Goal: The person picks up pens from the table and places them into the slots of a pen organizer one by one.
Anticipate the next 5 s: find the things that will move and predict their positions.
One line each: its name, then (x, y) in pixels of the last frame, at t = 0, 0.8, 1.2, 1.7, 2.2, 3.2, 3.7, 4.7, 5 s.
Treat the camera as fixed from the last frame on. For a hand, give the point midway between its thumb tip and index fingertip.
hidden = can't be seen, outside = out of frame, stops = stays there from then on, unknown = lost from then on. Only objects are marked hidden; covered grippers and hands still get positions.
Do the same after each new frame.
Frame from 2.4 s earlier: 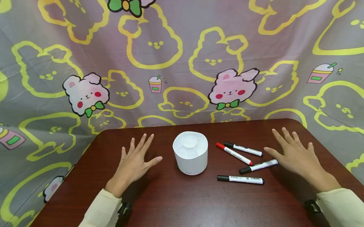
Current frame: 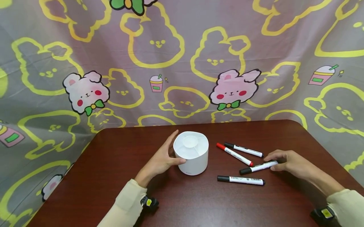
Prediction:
white marker with black cap: (259, 168) (259, 168) (261, 167) (260, 163) (258, 157) (240, 140) (230, 135) (214, 134) (210, 137)
right hand: (267, 166) (268, 168) (269, 165) (268, 159) (264, 151) (248, 128) (238, 121) (222, 118) (217, 121)

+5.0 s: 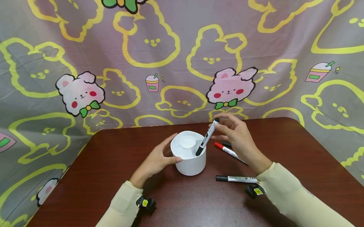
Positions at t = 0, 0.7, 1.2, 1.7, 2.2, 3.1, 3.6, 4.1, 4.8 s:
white marker with black cap: (208, 137) (205, 141) (205, 141) (204, 141) (203, 142) (199, 150) stops
right hand: (214, 121) (209, 128) (206, 134) (204, 136) (204, 138) (219, 134) (233, 135) (241, 137) (248, 143)

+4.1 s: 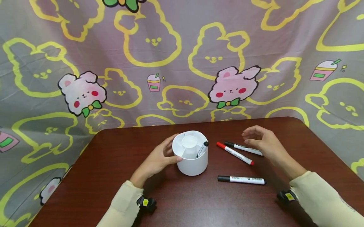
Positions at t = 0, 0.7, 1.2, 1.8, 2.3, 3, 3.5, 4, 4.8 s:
white marker with black cap: (244, 148) (244, 148) (244, 148) (242, 150) (243, 150) (242, 143) (244, 138) (242, 132) (228, 127)
right hand: (244, 137) (251, 143) (252, 146) (250, 150) (251, 153) (250, 144) (253, 134) (250, 124) (239, 116)

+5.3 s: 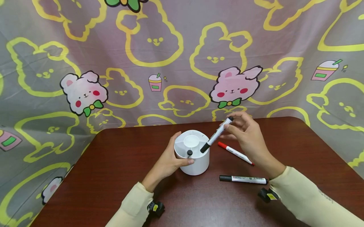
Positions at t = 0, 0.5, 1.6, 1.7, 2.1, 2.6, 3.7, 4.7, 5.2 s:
white marker with black cap: (217, 134) (208, 141) (205, 147) (205, 147) (199, 152) stops
white marker with red cap: (236, 153) (236, 153) (236, 153) (236, 153) (236, 153) (236, 153) (234, 154) (234, 144) (233, 137)
right hand: (225, 122) (214, 131) (208, 141) (208, 141) (224, 138) (241, 150) (242, 157) (244, 143) (243, 132)

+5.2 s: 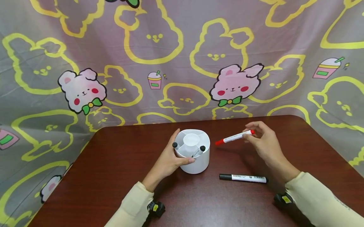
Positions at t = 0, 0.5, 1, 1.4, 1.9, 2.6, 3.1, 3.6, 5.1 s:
white marker with red cap: (235, 137) (237, 134) (234, 129) (224, 128) (215, 134) (209, 141) (207, 144) (205, 146) (200, 151)
right hand: (244, 131) (245, 122) (243, 115) (234, 114) (224, 120) (214, 131) (209, 138) (206, 142) (228, 143)

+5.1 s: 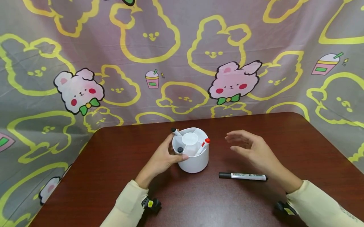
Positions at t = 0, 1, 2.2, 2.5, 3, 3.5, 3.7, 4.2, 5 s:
white marker with black cap: (243, 177) (243, 177) (242, 176) (242, 176) (240, 170) (240, 164) (240, 162) (240, 161) (235, 147)
right hand: (227, 142) (245, 158) (249, 174) (250, 177) (246, 169) (246, 158) (246, 154) (244, 152) (240, 134)

